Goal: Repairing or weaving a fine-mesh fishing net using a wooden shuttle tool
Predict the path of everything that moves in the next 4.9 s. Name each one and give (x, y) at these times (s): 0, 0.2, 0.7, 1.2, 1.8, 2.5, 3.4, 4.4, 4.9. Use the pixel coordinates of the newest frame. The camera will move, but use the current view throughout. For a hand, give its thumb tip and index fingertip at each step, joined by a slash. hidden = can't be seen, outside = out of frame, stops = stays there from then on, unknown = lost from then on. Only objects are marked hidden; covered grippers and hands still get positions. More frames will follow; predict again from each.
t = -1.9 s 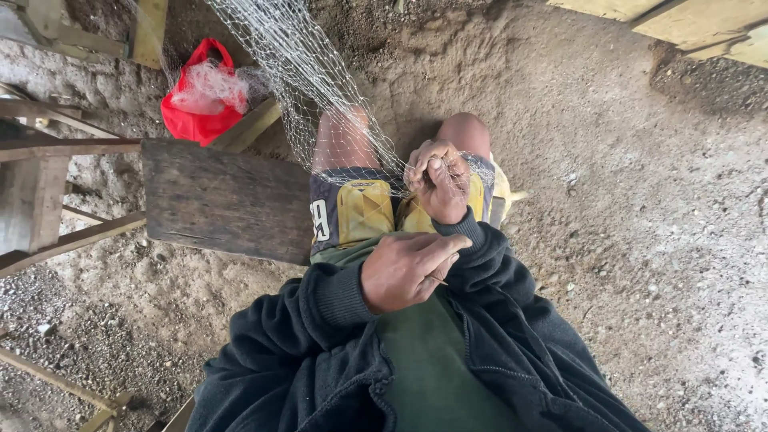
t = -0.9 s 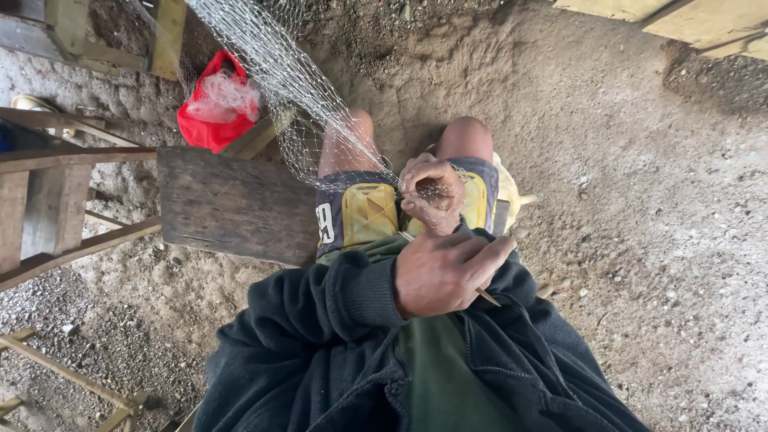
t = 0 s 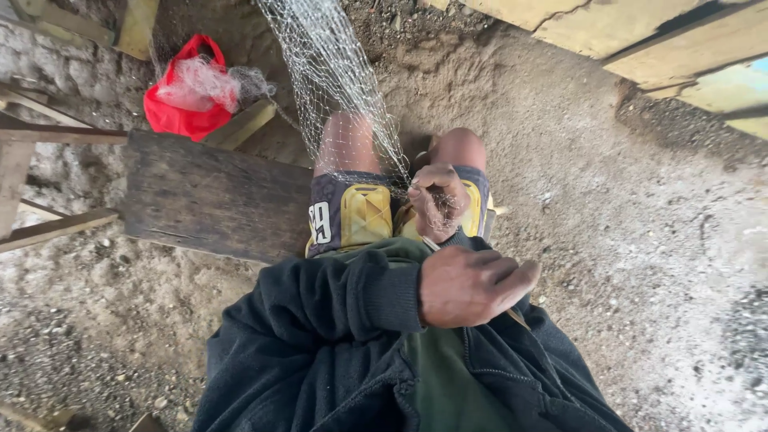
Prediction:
white fine-mesh fishing net: (336, 84) (332, 86) (318, 77) (276, 77) (264, 92) (323, 63) (349, 87) (356, 79) (348, 76)
thin wooden net shuttle: (478, 286) (434, 271) (328, 237) (228, 204) (254, 196) (395, 182) hidden (379, 178) (392, 177)
left hand: (519, 285)/(536, 266) (493, 289)/(499, 239) (343, 227)/(354, 208) (252, 189)/(256, 172) (256, 200)/(261, 183) (427, 203)/(439, 199) (553, 340)/(580, 356) (382, 182)/(393, 167) (412, 183)/(424, 168)
right hand: (410, 184)/(418, 186) (427, 178)/(416, 168) (367, 170)/(366, 147) (320, 181)/(325, 147) (315, 193)/(317, 169) (403, 191)/(403, 169) (439, 179)/(421, 158) (454, 178)/(430, 158) (439, 161)/(426, 159)

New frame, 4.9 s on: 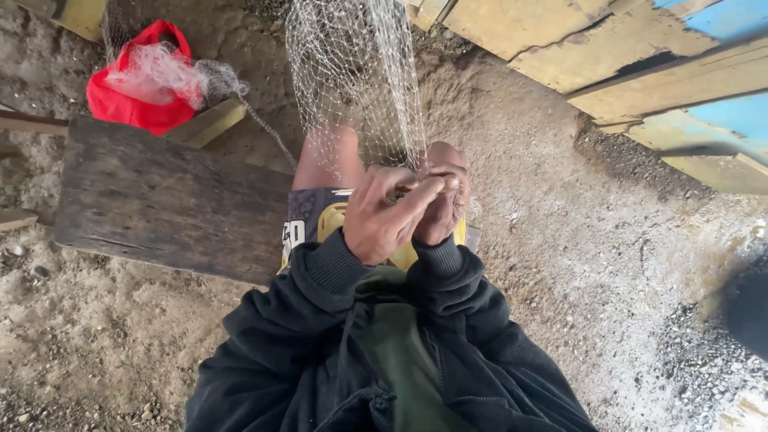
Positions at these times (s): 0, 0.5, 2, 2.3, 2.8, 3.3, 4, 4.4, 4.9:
white fine-mesh fishing net: (356, 78) (392, 92) (378, 86) (359, 85) (363, 95) (368, 94) (383, 104) (379, 109) (374, 103)
thin wooden net shuttle: (406, 188) (400, 200) (405, 186) (426, 194) (416, 287) (393, 239) (436, 252) (446, 257) (448, 263)
left hand: (426, 196)/(442, 181) (399, 208)/(420, 195) (409, 188)/(420, 184) (442, 198)/(452, 186) (425, 290)/(435, 280) (435, 223)/(446, 202) (450, 231)/(480, 198) (455, 233)/(485, 201) (458, 239)/(487, 210)
right hand: (446, 175)/(430, 173) (496, 174)/(467, 162) (475, 183)/(447, 173) (459, 183)/(438, 176) (461, 180)/(438, 174) (440, 184)/(432, 178) (457, 196)/(454, 190) (490, 230)/(492, 224) (502, 238)/(508, 233)

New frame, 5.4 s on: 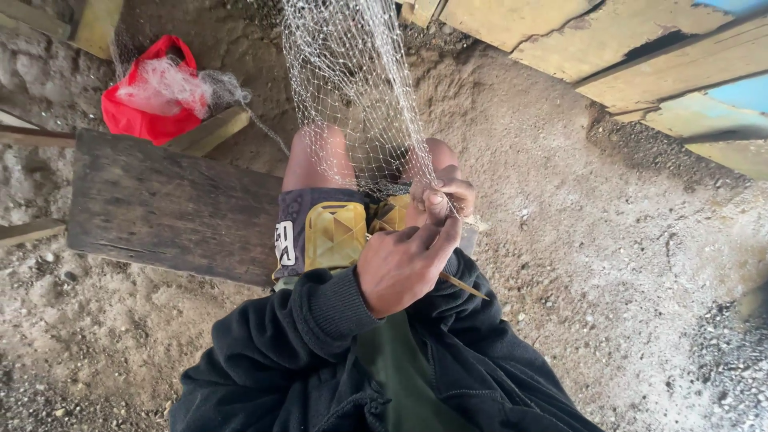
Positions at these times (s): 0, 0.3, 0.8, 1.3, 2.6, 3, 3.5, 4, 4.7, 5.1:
white fine-mesh fishing net: (354, 94) (360, 92) (335, 81) (322, 78) (321, 52) (319, 65) (313, 63) (291, 26) (307, 61) (311, 63)
thin wooden net shuttle: (430, 269) (433, 274) (391, 236) (343, 210) hidden (347, 188) (355, 183) (361, 165) (291, 183) (308, 198)
left hand: (436, 243)/(462, 217) (435, 249)/(461, 225) (427, 257)/(413, 167) (365, 207)/(373, 199) (331, 273)/(332, 236) (348, 193)/(360, 187) (353, 186)/(362, 178) (382, 167)/(391, 155) (295, 181)/(320, 179) (316, 198)/(341, 189)
right hand: (432, 193)/(447, 189) (434, 195)/(452, 192) (427, 185)/(429, 184) (412, 181)/(418, 180) (402, 166)/(407, 169) (406, 170)/(409, 168) (396, 170)/(403, 168) (373, 166)/(374, 169) (366, 172)/(375, 176) (368, 168)/(375, 176)

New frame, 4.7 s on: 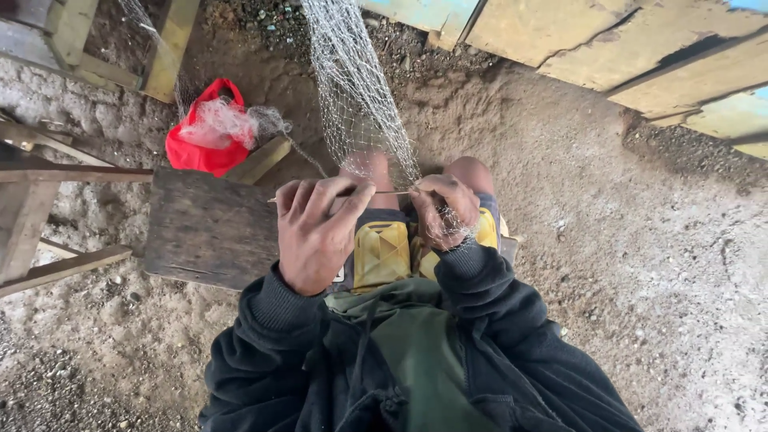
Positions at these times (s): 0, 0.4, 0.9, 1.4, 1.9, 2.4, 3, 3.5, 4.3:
white fine-mesh fishing net: (355, 86) (358, 87) (358, 89) (356, 83) (341, 102) (354, 100) (362, 98) (343, 94) (214, 118)
thin wooden net shuttle: (346, 196) (360, 209) (412, 271) (407, 295) (402, 312) (400, 325) (420, 315) (328, 219) (235, 246)
left hand: (349, 194)/(371, 190) (367, 208)/(390, 200) (420, 278)/(431, 274) (334, 247)/(338, 230) (413, 304)/(423, 291) (415, 309)/(427, 292) (432, 302)/(445, 289) (350, 202)/(350, 188) (228, 215)/(241, 210)
right hand: (410, 183)/(418, 187) (411, 179)/(418, 186) (415, 190)/(424, 192) (414, 189)/(420, 193) (410, 212)/(407, 212) (417, 218)/(431, 216) (421, 201)/(423, 197) (483, 158)/(449, 160) (352, 118)/(336, 134)

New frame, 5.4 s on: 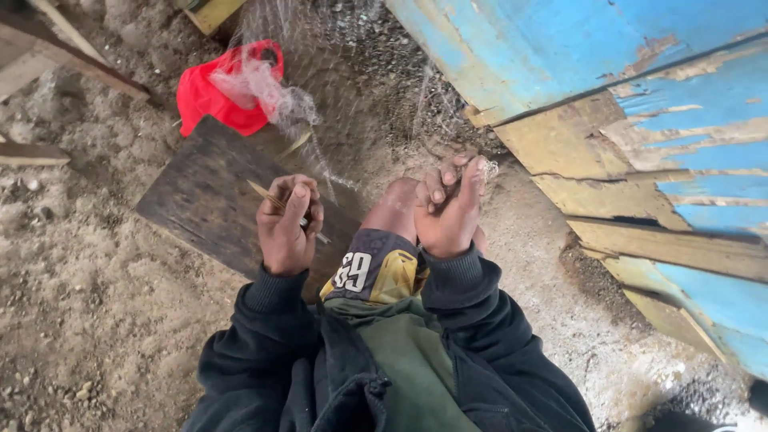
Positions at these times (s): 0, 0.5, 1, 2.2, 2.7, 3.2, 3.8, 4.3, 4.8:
white fine-mesh fishing net: (354, 96) (466, 124) (474, 125) (500, 132) (525, 120) (523, 118) (505, 118) (501, 135) (489, 130)
thin wooden net shuttle: (288, 210) (443, 254) (502, 261) (515, 249) (499, 250) (522, 270) (491, 316) (419, 283) (434, 315)
left hand: (301, 186)/(308, 183) (446, 253)/(448, 242) (504, 265)/(514, 251) (529, 263)/(546, 267) (503, 250)/(523, 253) (513, 268)/(533, 264) (519, 326)/(522, 314) (398, 285)/(408, 271) (466, 316)/(476, 289)
right hand: (478, 161)/(459, 165) (537, 213)/(507, 218) (543, 243)/(514, 246) (536, 252)/(525, 241) (529, 271)/(519, 256) (521, 267)/(510, 256) (509, 260)/(499, 257) (507, 260)/(512, 253) (476, 261)/(490, 259)

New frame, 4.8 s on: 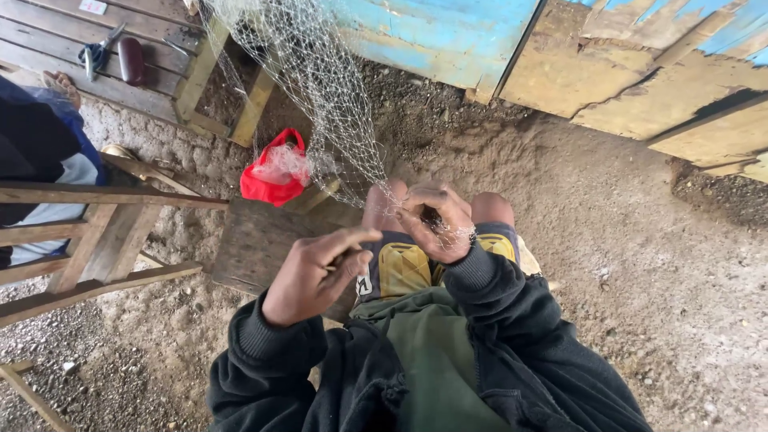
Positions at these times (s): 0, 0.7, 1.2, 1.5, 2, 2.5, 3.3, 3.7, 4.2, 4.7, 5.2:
white fine-mesh fishing net: (326, 96) (301, 103) (293, 101) (291, 100) (312, 115) (380, 109) (385, 134) (391, 139) (386, 133) (368, 114) (359, 109)
thin wooden net shuttle: (330, 262) (287, 256) (278, 266) (280, 267) (373, 275) (479, 285) (465, 291) (488, 306) (479, 306) (446, 288) (418, 293)
left hand: (365, 255)/(374, 230) (305, 235)/(322, 232) (281, 242)/(295, 238) (270, 235)/(283, 232) (359, 291)/(373, 284) (500, 257)/(529, 249) (494, 282)/(522, 261) (511, 285)/(538, 268) (509, 282)/(532, 262) (488, 256)/(504, 239) (456, 258)/(468, 244)
right hand: (395, 210)/(406, 203) (389, 210)/(386, 218) (380, 210)/(381, 227) (378, 213)/(378, 227) (392, 221)/(392, 217) (465, 216)/(464, 206) (467, 233)/(467, 226) (471, 228)/(472, 221) (471, 229)/(470, 226) (464, 226)/(459, 226) (454, 228)/(450, 229)

